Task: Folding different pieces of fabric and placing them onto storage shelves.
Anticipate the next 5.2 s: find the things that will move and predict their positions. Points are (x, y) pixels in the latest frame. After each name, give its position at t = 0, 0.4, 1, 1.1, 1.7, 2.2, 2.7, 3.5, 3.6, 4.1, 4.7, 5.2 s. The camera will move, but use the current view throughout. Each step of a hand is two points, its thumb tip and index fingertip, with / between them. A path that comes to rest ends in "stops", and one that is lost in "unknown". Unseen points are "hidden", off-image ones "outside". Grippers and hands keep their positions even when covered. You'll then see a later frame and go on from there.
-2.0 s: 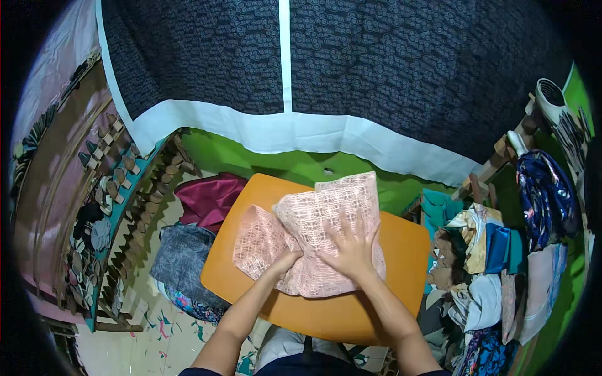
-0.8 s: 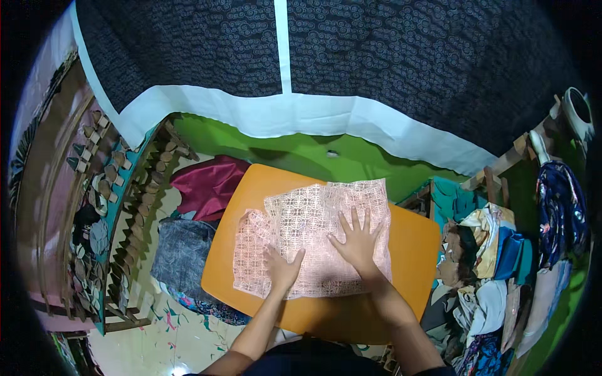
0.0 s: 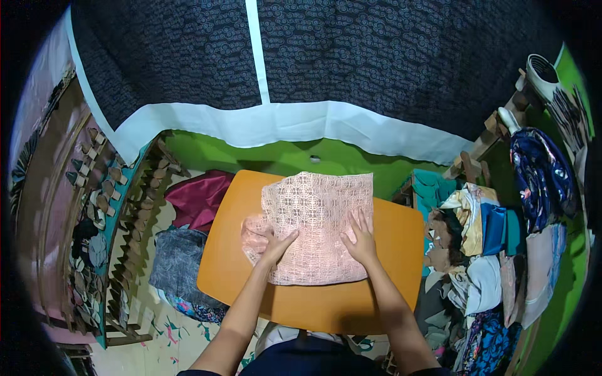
pink lace fabric: (315, 230) (335, 233) (327, 233) (323, 233) (326, 232) (334, 243) (354, 303) (505, 368) (509, 374) (527, 360) (534, 323) (541, 280)
left hand: (296, 233)/(273, 230) (303, 236)/(310, 238) (285, 238)/(270, 226) (287, 239)/(271, 224) (310, 213)/(284, 207) (306, 233)/(286, 224) (333, 280)/(326, 271) (540, 330)/(532, 336) (543, 333)/(535, 340) (553, 315)/(547, 324) (566, 273)/(564, 267) (562, 223)/(560, 221)
right hand: (341, 236)/(349, 214) (356, 240)/(364, 220) unknown

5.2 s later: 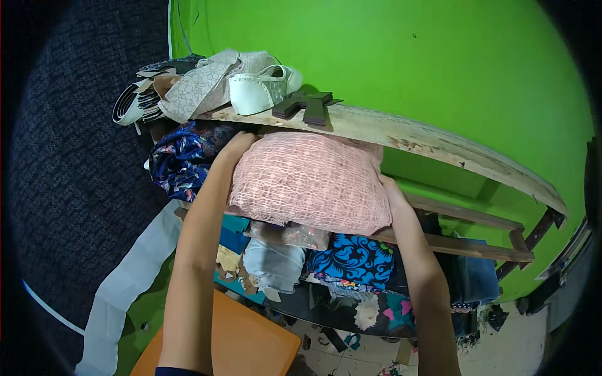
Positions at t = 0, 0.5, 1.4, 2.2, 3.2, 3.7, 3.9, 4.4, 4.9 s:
pink lace fabric: (309, 182) (296, 172) (281, 169) (275, 183) stops
left hand: (262, 139)/(264, 139) (253, 149)/(241, 139) (271, 181)/(272, 158) (243, 375)/(226, 369) unknown
right hand: (373, 173)/(360, 173) (349, 161)/(337, 159) (287, 179)/(295, 155) (248, 366)/(232, 353) outside unknown

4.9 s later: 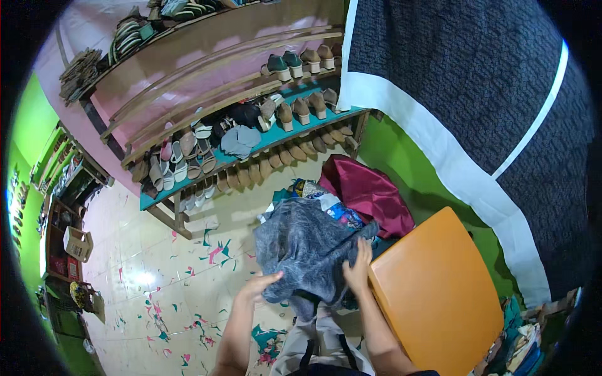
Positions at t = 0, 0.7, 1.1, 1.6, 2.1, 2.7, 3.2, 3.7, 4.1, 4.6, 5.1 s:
grey patterned fabric with cream backing: (306, 249) (313, 299) (433, 324) (462, 313) (443, 325) (454, 321) (449, 325) (428, 324) (428, 326) (430, 325) (438, 332)
left hand: (281, 272)/(285, 270) (282, 267)/(273, 253) (442, 252)/(436, 243) (498, 241)/(493, 235) (431, 303)/(425, 286) (467, 274)/(471, 264) (416, 306)/(431, 294) (425, 284)/(420, 272) (434, 275)/(429, 258) (435, 270)/(428, 271) (444, 273)/(444, 271)
right hand: (346, 263)/(356, 241) (377, 326)/(371, 318) (507, 336)/(506, 336) (525, 313)/(529, 311) (456, 362)/(458, 368) (496, 340)/(497, 340) (450, 373)/(449, 367) (467, 356)/(458, 354) (477, 341)/(473, 341) (480, 322)/(474, 320) (496, 329)/(489, 324)

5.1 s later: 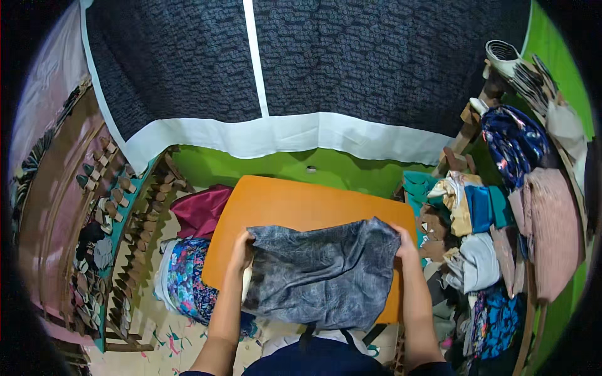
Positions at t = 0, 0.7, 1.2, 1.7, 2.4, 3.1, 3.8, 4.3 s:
grey patterned fabric with cream backing: (320, 274) (292, 347) (301, 340) (328, 300) (333, 243) (328, 246) (323, 256) (314, 261)
left hand: (248, 236)/(248, 235) (197, 304)/(206, 304) (196, 277)/(186, 267) (224, 256)/(231, 233) (261, 180)/(258, 177) (343, 264)/(340, 247) (406, 302)/(395, 286) (385, 297)/(377, 294)
right hand: (389, 220)/(377, 222) (416, 319)/(412, 315) (456, 298)/(454, 290) (449, 254)/(455, 237) (397, 187)/(398, 182) (366, 247)/(369, 234) (395, 260)/(403, 251) (372, 251)/(365, 250)

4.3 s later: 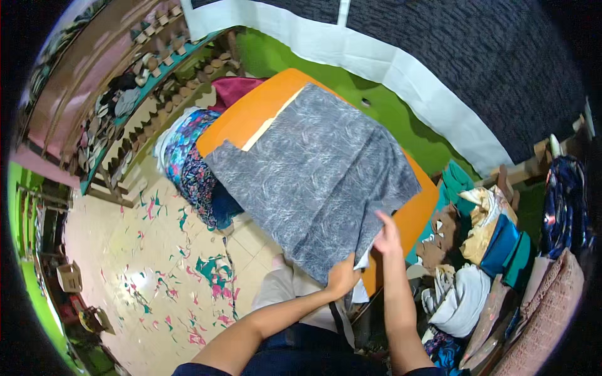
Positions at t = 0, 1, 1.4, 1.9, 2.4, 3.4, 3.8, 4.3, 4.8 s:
grey patterned fabric with cream backing: (315, 183) (303, 174) (284, 172) (283, 155) (292, 155) (317, 149) (305, 152) (297, 162) (290, 165)
left hand: (358, 268)/(352, 258) (287, 245)/(283, 229) (218, 198)/(217, 197) (280, 192)/(278, 171) (274, 169)/(267, 152) (325, 81)/(322, 80) (326, 172)/(328, 151) (283, 246)/(288, 220) (241, 250)/(249, 231)
right hand: (377, 212)/(371, 207) (431, 135)/(442, 119) (350, 85)/(349, 78) (310, 120)/(319, 106) (354, 129)/(359, 117) (386, 140)/(387, 136) (333, 160)/(339, 146) (308, 213)/(316, 196) (256, 232)/(267, 229)

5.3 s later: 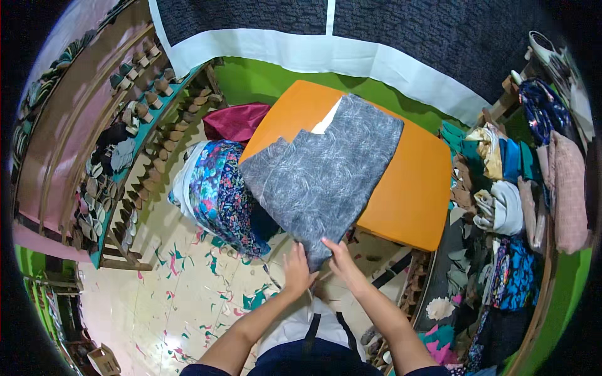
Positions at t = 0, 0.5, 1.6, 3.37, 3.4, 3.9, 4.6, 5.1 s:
grey patterned fabric with cream backing: (325, 174) (325, 176) (344, 149) (363, 151) (364, 151) (362, 155) (351, 149) (349, 150)
left hand: (318, 271)/(303, 245) (294, 281)/(285, 264) (323, 126)/(326, 108) (354, 144)/(348, 133) (356, 146)/(352, 131) (338, 201)/(346, 185) (302, 176)/(307, 173) (309, 140)/(308, 143)
right hand: (325, 239)/(322, 234) (306, 249)/(302, 248) (387, 157)/(378, 146) (394, 157)/(391, 154) (392, 162)/(389, 159) (391, 179)/(399, 174) (362, 216)/(357, 200) (394, 171)/(386, 167)

